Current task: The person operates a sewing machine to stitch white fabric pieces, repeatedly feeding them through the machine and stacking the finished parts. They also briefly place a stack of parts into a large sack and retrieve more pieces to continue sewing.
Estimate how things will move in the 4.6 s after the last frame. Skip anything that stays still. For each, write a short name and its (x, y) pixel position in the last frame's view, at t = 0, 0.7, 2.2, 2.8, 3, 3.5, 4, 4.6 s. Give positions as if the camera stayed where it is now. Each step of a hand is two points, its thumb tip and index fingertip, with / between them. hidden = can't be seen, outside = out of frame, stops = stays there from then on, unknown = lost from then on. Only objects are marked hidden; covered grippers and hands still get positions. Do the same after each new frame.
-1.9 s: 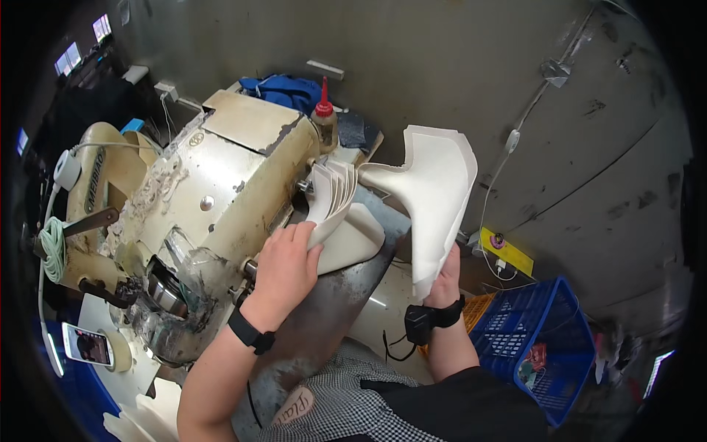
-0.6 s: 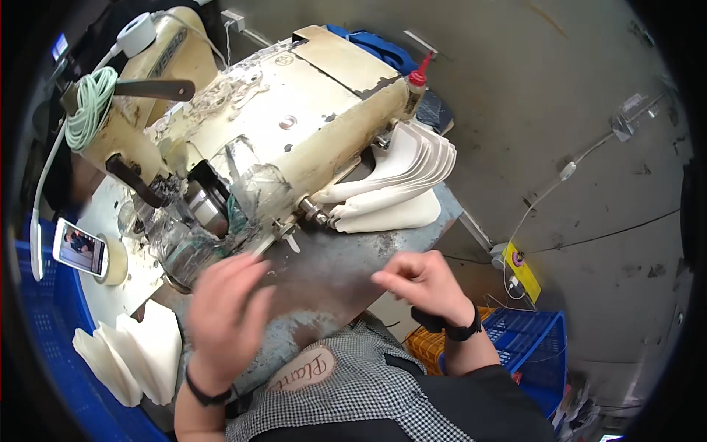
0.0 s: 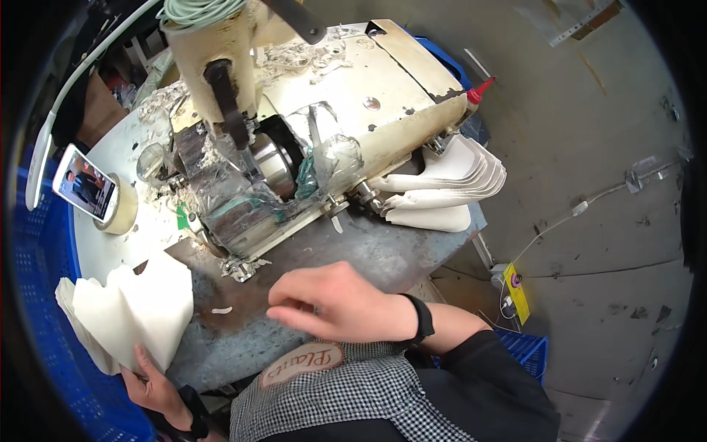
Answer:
white fabric shoe upper: (135, 312) (159, 323) (236, 286) (255, 284) (267, 269) (290, 250) (186, 242) (265, 226)
left hand: (139, 352)/(127, 343) (158, 367)/(141, 354) (128, 322)/(146, 329) (218, 230)/(213, 251) (234, 222)/(228, 242) (260, 229)/(251, 219) (193, 189)/(192, 180) (233, 174)/(231, 167)

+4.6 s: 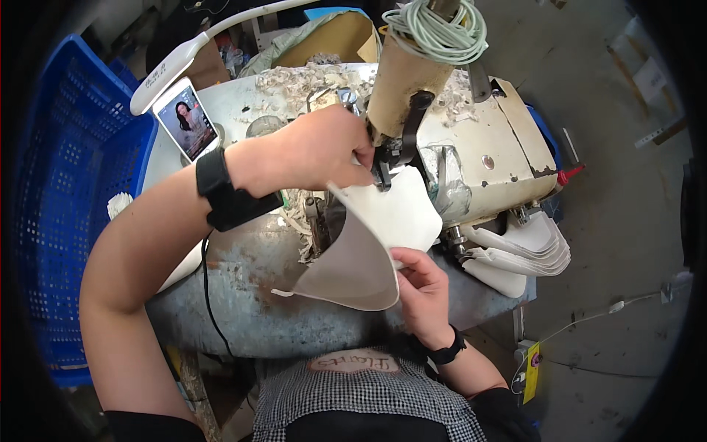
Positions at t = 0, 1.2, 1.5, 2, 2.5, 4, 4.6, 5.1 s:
white fabric shoe upper: (373, 234) (462, 238) (419, 261) (371, 269) (396, 252) (402, 230) (475, 192) (401, 278)
left hand: (364, 178)/(359, 171) (437, 239)/(403, 269) (407, 258)/(409, 267) (376, 225)/(356, 255) (376, 254)/(346, 255) (366, 181)/(361, 171) (386, 242)/(352, 247) (341, 217)/(319, 232)
right hand: (385, 272)/(385, 251) (529, 218)/(526, 216) (484, 306)/(476, 282) (411, 304)/(413, 273) (437, 288)/(437, 263) (373, 317)/(455, 261) (512, 213)/(526, 202) (401, 335)/(434, 334)

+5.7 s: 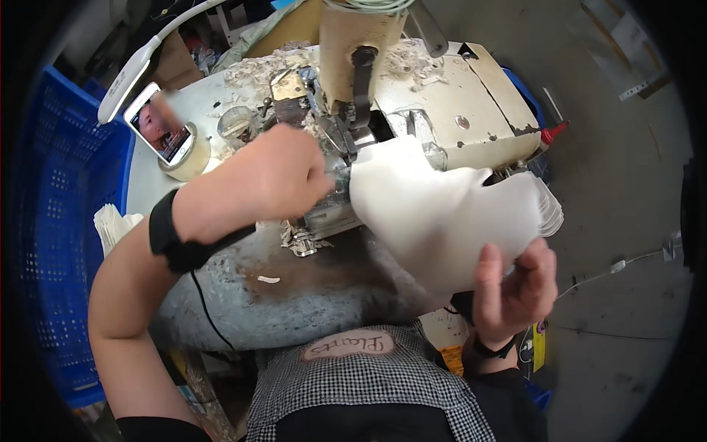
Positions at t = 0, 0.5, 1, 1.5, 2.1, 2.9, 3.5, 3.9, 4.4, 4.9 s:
white fabric shoe upper: (444, 221) (605, 241) (554, 245) (492, 247) hidden hidden hidden hidden hidden hidden
white fabric shoe upper: hidden hidden hidden hidden hidden (156, 254) (186, 258) (183, 258) (240, 307) (330, 258)
stack of curved white shoe uppers: (548, 210) (548, 210) (544, 217) (524, 214) (515, 215) stops
stack of white fabric blanks: (116, 229) (116, 229) (116, 229) (116, 229) (116, 229) (127, 254) (147, 260) (149, 264) (165, 268) (165, 268)
left hand: (327, 180)/(303, 195) (412, 269)/(407, 263) (485, 233)/(508, 201) (470, 230)/(482, 208) (528, 422)/(527, 425) (138, 272)/(106, 247) (170, 293)/(147, 273) (172, 292)/(141, 270) (196, 271)/(178, 221) (319, 193)/(314, 200)
right hand: (488, 249)/(507, 247) (594, 265)/(591, 253) (555, 272)/(553, 265) (509, 241)/(515, 236) (495, 251)/(502, 244) (209, 284)/(217, 249) (224, 259)/(236, 242) (203, 266)/(206, 252) (331, 254)/(324, 219) (383, 210)/(396, 187)

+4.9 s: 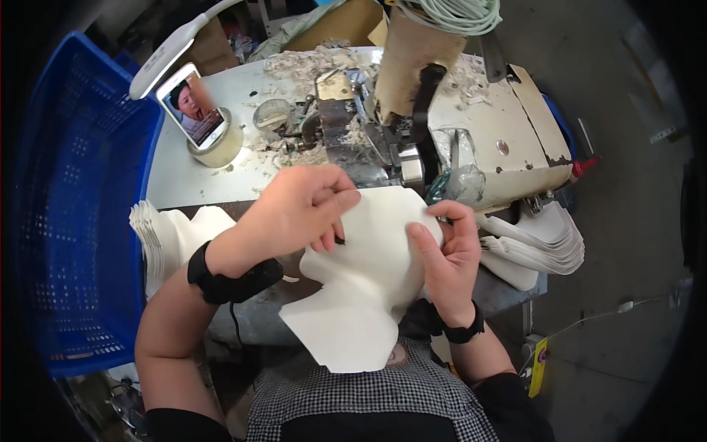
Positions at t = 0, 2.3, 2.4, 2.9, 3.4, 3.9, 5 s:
white fabric shoe upper: (362, 274) (310, 200) (309, 201) (375, 227) (399, 205) (414, 211) (384, 258)
left hand: (354, 203)/(347, 208) (339, 157)/(337, 145) (340, 157)/(337, 145) (373, 157)/(366, 149) (366, 166)/(352, 160) (373, 167)/(351, 168) (374, 205)/(367, 229)
right hand: (416, 227)/(431, 206) (362, 252)/(368, 205) (363, 252)/(369, 205) (404, 244)/(416, 207) (442, 217)/(443, 182) (476, 183)/(453, 150) (427, 294)/(431, 260)

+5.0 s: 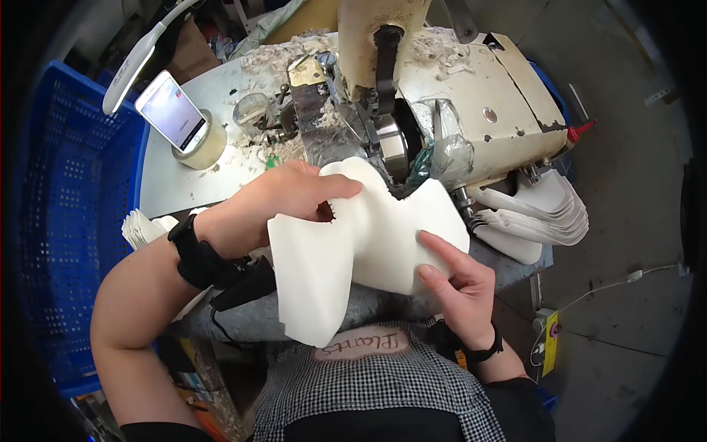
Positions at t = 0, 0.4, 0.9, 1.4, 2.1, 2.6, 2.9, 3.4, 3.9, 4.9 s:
white fabric shoe upper: (365, 241) (394, 221) (373, 238) (313, 207) (375, 203) (401, 169) (437, 152) (472, 233) (399, 230) (429, 266)
left hand: (354, 187)/(351, 212) (375, 171)/(382, 181) (334, 192)/(332, 180) (304, 137)/(299, 129) (352, 141)/(343, 132) (343, 141)/(340, 140) (354, 149)/(336, 161) (367, 215)/(356, 229) (346, 164)/(317, 179) (294, 140)/(416, 194)
right hand: (422, 275)/(423, 239) (444, 251)/(445, 217) (422, 312)/(417, 276) (311, 367)/(296, 244) (359, 320)/(470, 218) (446, 206)/(431, 176) (459, 173)/(459, 156) (473, 326)/(484, 313) (401, 286)/(432, 264) (407, 357)/(401, 330)

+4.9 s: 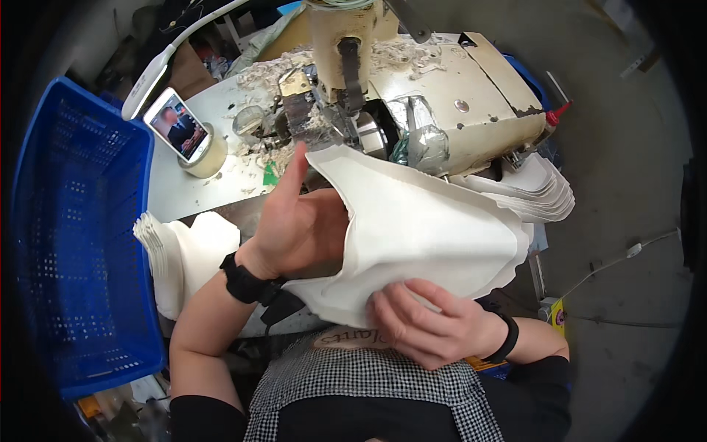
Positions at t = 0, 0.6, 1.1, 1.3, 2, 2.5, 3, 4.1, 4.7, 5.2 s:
white fabric shoe upper: (409, 238) (425, 237) (541, 229) (590, 230) hidden hidden hidden hidden hidden hidden
white fabric shoe upper: hidden hidden hidden hidden (200, 251) (232, 255) (310, 283) (357, 228) (400, 224) (282, 206)
left hand: (287, 138)/(386, 170) (341, 158)/(387, 171) (328, 240)/(349, 219) (157, 242)/(142, 220) (197, 283)/(193, 274) (202, 316)/(196, 314) (302, 224)/(310, 195) (340, 150)/(325, 155) (368, 203)/(360, 192) (300, 161)/(298, 155)
right hand: (400, 333)/(391, 305) (419, 333)/(407, 304) (596, 279)/(605, 270) (594, 261)/(596, 253) (519, 248)/(527, 266) (324, 339)/(292, 261) (382, 264)/(362, 257) (395, 186)/(388, 168) (451, 174)/(433, 166) (345, 259)/(341, 202)

